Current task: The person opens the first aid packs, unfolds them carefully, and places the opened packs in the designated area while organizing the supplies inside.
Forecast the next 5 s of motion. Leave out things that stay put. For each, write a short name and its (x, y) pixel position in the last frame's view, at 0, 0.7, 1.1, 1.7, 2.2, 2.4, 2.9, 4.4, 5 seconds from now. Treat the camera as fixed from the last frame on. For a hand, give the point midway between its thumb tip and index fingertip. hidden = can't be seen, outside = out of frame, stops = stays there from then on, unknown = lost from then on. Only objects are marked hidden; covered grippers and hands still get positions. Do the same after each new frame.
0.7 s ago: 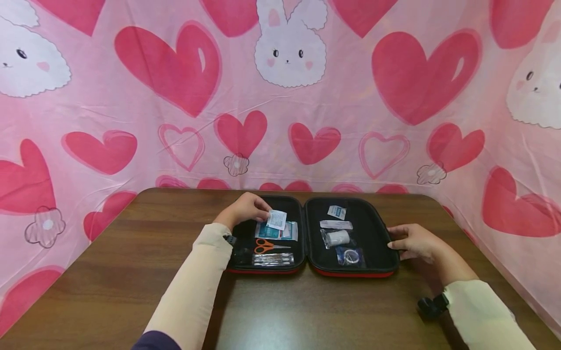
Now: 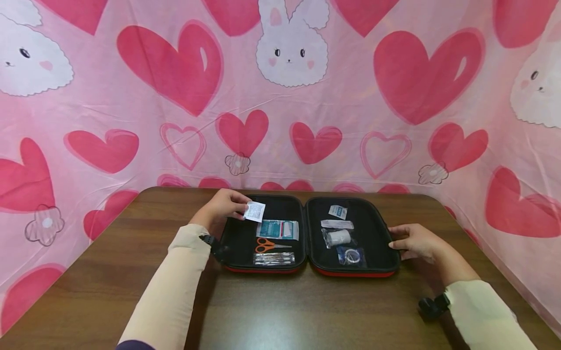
small white wipe packet: (254, 211) (244, 210) (247, 212) (251, 207) (258, 209) (261, 209) (263, 210) (269, 213) (269, 213)
left hand: (248, 206) (237, 204) (244, 206) (246, 204) (253, 205) (255, 206) (256, 207) (256, 208) (250, 204)

